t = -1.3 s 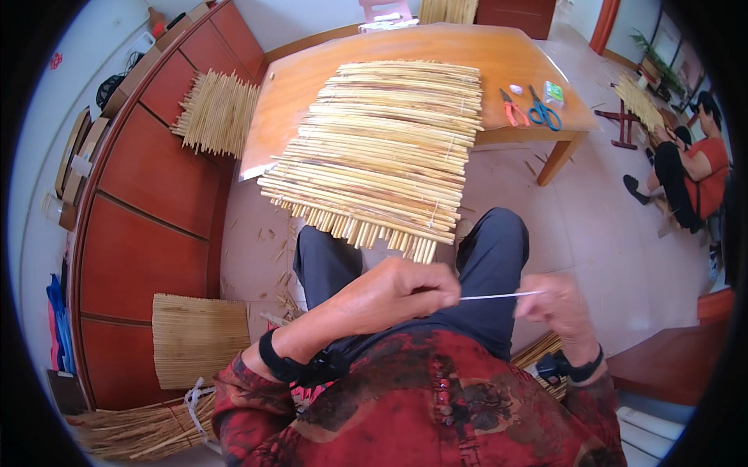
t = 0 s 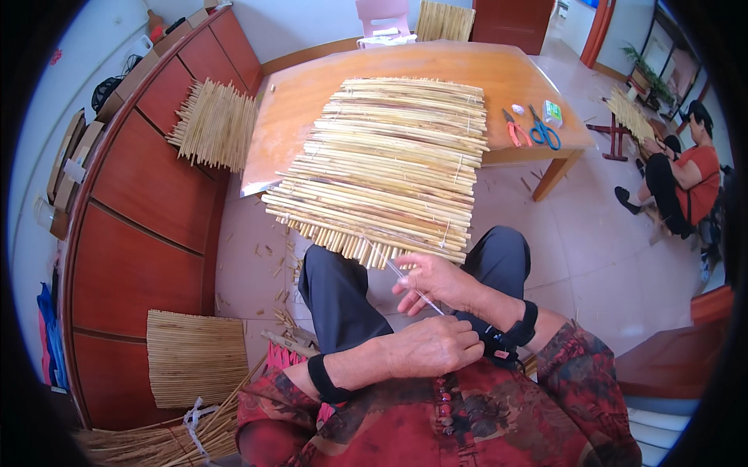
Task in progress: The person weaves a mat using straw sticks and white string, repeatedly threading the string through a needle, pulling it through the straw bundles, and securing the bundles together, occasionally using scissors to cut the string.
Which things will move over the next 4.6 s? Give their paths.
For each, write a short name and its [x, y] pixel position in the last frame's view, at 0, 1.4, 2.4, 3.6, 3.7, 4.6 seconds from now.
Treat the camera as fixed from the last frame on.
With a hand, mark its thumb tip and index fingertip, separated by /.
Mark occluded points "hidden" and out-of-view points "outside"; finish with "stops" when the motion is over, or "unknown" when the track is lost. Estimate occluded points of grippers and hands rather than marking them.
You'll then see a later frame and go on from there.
white string: [423, 297] [531, 184] [548, 278] [500, 266] [501, 280] [375, 190]
left hand: [461, 357]/[469, 348] [338, 106]/[344, 120] [564, 254]/[564, 229] [416, 311]/[415, 312] [427, 324]/[427, 325] [177, 172]/[180, 175]
right hand: [403, 273]/[393, 272] [616, 242]/[606, 245] [569, 251]/[558, 255] [610, 215]/[610, 214] [620, 208]/[619, 201] [637, 203]/[633, 196]

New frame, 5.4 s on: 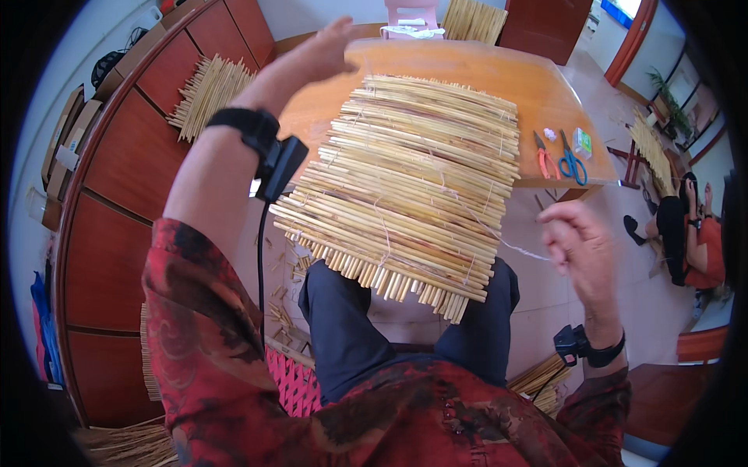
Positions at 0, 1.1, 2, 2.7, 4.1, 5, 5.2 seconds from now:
straw stick mat: [409, 189] [396, 190] [394, 192] [397, 190] [394, 192] stops
white string: [485, 228] [393, 179] stops
metal needle: hidden [403, 258] [412, 243] [404, 254] [392, 257] stops
left hand: [349, 71]/[363, 35] [399, 282]/[401, 275] [363, 264]/[383, 256] [382, 273]/[387, 260] [384, 271]/[392, 268] stops
right hand: [544, 232]/[534, 224] [412, 262]/[406, 254] [420, 249]/[418, 244] [418, 255]/[416, 251] [404, 259]/[399, 253] stops

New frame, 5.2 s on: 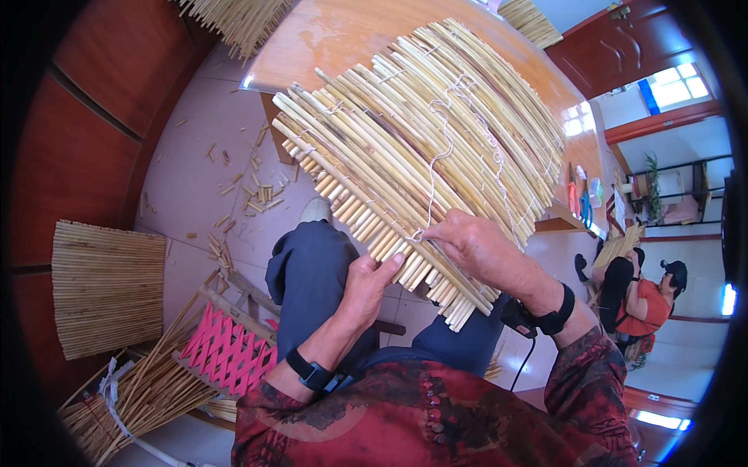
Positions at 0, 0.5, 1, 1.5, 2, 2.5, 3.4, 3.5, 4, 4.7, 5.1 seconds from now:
straw stick mat: [432, 158] [431, 155] [429, 156] [432, 157] [430, 157] [426, 157] [423, 162] [424, 161] [426, 160] [454, 165] [497, 196]
white string: [450, 142] [451, 142] [449, 143] [447, 144] [442, 141] [439, 141] [442, 143] [443, 143] [445, 141] [460, 157] [515, 174]
left hand: [403, 254]/[406, 253] [399, 258]/[406, 251] [401, 260]/[406, 250] [405, 257]/[409, 256] [404, 255]/[410, 250] [406, 254]/[411, 251] [408, 258]/[414, 248] [409, 259]/[415, 249] [408, 259]/[412, 248] [398, 254]/[400, 243] [438, 255]/[441, 245]
right hand: [440, 245]/[431, 238] [443, 246]/[428, 238] [440, 248]/[432, 242] [433, 246]/[431, 239] [447, 245]/[445, 239] [451, 245]/[451, 240] [452, 245]/[453, 239] [452, 245]/[453, 239] [436, 249]/[438, 243] [466, 225]/[459, 202] [505, 244]/[505, 217]

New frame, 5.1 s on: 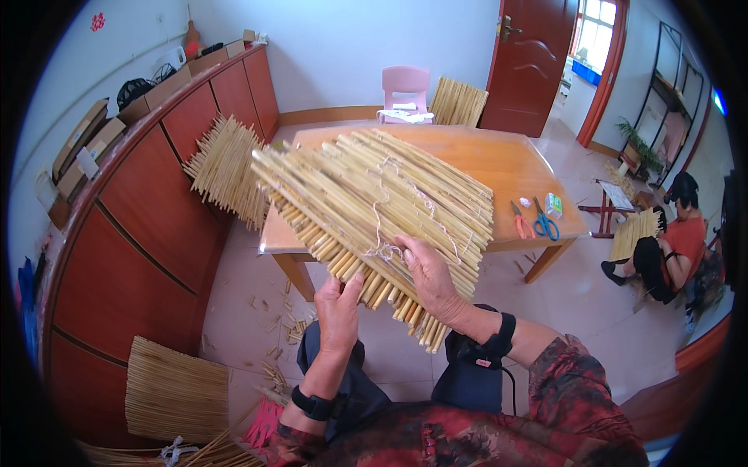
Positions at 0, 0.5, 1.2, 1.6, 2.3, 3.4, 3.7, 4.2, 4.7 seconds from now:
straw stick mat: [380, 222] [436, 156] [471, 278] [465, 273] [494, 258] [482, 260] [487, 264] [488, 267] [504, 258]
white string: [386, 204] [417, 262] hidden hidden hidden hidden hidden hidden hidden
left hand: [357, 271]/[362, 267] [397, 283]/[392, 268] [427, 362]/[437, 348] [427, 349]/[435, 334] [427, 325]/[438, 310] [453, 322]/[468, 298] [462, 327]/[476, 306] [470, 330]/[483, 312] [486, 312]/[512, 293]
right hand: [410, 251]/[404, 235] [464, 232]/[437, 221] [505, 364]/[489, 358] [495, 361]/[481, 351] [476, 312]/[465, 293] [450, 311]/[456, 294] [459, 326]/[470, 307] [454, 332]/[458, 313] [468, 314]/[474, 295]

